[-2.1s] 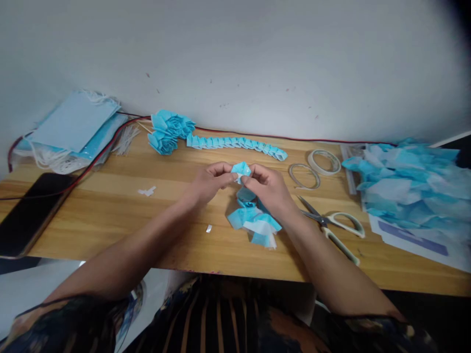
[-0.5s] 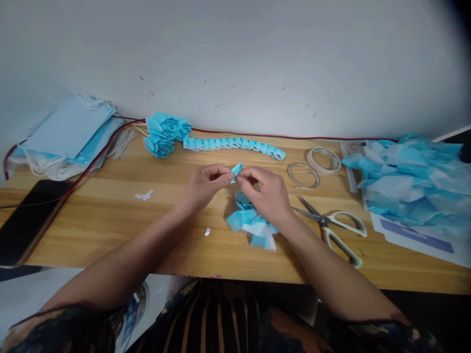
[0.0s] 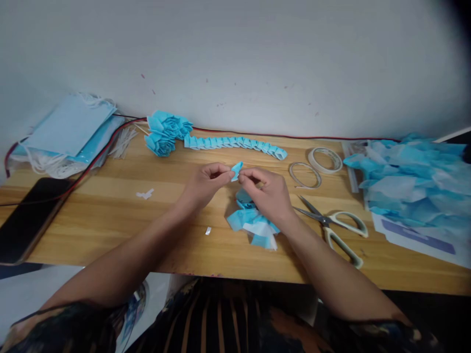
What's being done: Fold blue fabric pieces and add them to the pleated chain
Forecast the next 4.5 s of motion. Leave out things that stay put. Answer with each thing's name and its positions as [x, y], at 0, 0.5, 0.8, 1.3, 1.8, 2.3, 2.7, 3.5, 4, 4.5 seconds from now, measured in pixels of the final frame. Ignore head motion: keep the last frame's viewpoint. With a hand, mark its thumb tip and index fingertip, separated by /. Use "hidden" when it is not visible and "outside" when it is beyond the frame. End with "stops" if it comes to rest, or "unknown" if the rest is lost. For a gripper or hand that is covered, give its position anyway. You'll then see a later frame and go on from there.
small folded blue fabric petal: [236, 171] [236, 170] [237, 170] [228, 160] [213, 148] [209, 145] [180, 117] [114, 140] [97, 160] [141, 157]
small white tape backing scrap: hidden hidden hidden [240, 170] [219, 215] [220, 215] [200, 227] [176, 195] stops
left hand: [236, 173]/[231, 180] [238, 173]/[233, 179] [239, 174]/[235, 179] [226, 162]/[220, 171] [209, 149]/[206, 158] [201, 145]/[201, 154] [170, 119]/[171, 132] [107, 140]/[106, 163] [92, 164]/[87, 183] [135, 159]/[133, 173]
right hand: [242, 178]/[237, 183] [241, 178]/[234, 180] [242, 177]/[235, 181] [246, 175]/[240, 179] [225, 211]/[218, 217] [222, 215]/[201, 212] [199, 219]/[199, 226] [193, 204]/[184, 215] [151, 193]/[157, 205] [203, 161]/[189, 152]

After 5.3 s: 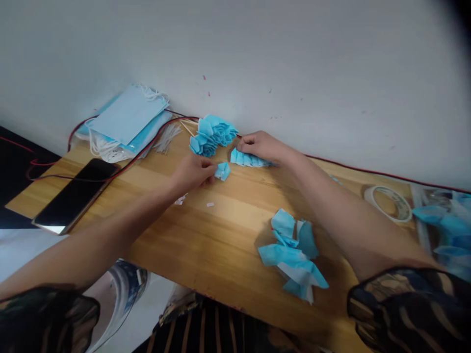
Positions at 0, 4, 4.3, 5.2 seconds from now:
pleated blue fabric chain: [283, 165] [285, 178] [284, 173] [284, 173]
left hand: [216, 169]/[213, 180] [216, 186]/[220, 185] [212, 191]/[223, 183] [226, 188]/[224, 187]
right hand: [236, 148]/[240, 154] [243, 161]/[230, 164] [326, 138]/[314, 130] [360, 274]/[360, 243]

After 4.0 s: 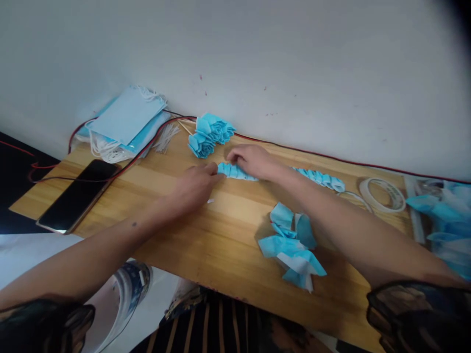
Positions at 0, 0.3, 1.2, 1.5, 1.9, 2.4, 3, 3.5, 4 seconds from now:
small folded blue fabric petal: [222, 169] [232, 147] stops
pleated blue fabric chain: [283, 174] [282, 168] [282, 168] [282, 168] [282, 168] [285, 163] [284, 158] [279, 157] [276, 156]
left hand: [216, 183]/[220, 182] [212, 187]/[223, 180] [225, 184]/[224, 184] [232, 183]/[230, 184] [238, 182]/[235, 182] [239, 180]/[238, 181] [268, 207]/[272, 205] [262, 208]/[266, 208] [264, 211]/[267, 215]
right hand: [242, 158]/[229, 161] [321, 132]/[309, 125] [358, 264]/[357, 234] [381, 244]/[374, 221] [374, 216]/[350, 200] [344, 204]/[321, 191] [372, 188]/[351, 179] [352, 177]/[334, 164] [333, 172]/[314, 161]

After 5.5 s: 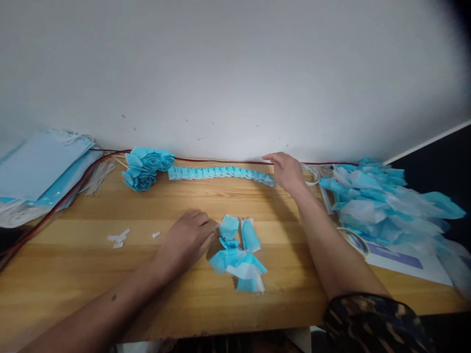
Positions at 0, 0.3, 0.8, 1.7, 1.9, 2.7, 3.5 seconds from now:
left hand: [214, 230]/[215, 234] [213, 229]/[215, 234] [214, 230]/[216, 233] [215, 229]/[215, 234] [214, 228]/[215, 233] [216, 230]/[218, 234] [213, 194]/[216, 194]
right hand: [276, 163]/[261, 159] [276, 172]/[265, 173] [265, 174]/[251, 170] [255, 174]/[237, 165] [247, 172]/[230, 165] [236, 171]/[221, 167] [237, 170]/[225, 168]

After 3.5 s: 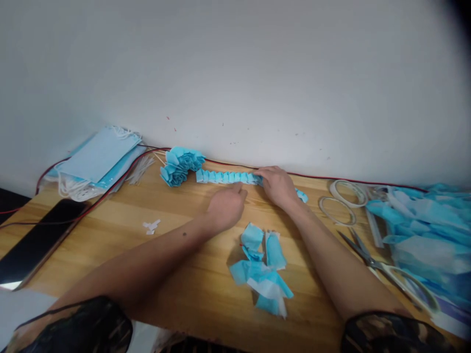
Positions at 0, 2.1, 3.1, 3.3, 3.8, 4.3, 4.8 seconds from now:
small bunch of blue and white fabric pieces: [262, 275] [262, 275] [258, 270] [267, 270] [316, 269] [295, 257] [341, 269]
rectangular blue and white fabric piece: [252, 236] [252, 236] [252, 236] [252, 236] [252, 236] [270, 232] [262, 234]
right hand: [265, 178]/[252, 174] [313, 222]/[295, 211] [258, 288]/[240, 269] [283, 279]/[262, 273] [338, 273]/[318, 247] [288, 258]/[283, 224] [340, 271]/[320, 248]

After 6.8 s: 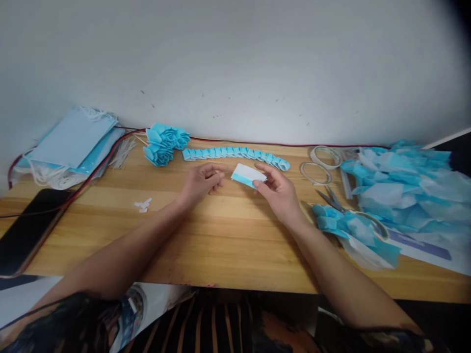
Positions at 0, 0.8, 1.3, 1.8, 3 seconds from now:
left hand: [228, 175]/[227, 171] [230, 181]/[228, 184] [222, 170]/[217, 182] [177, 210]/[183, 193] [159, 173]/[158, 167]

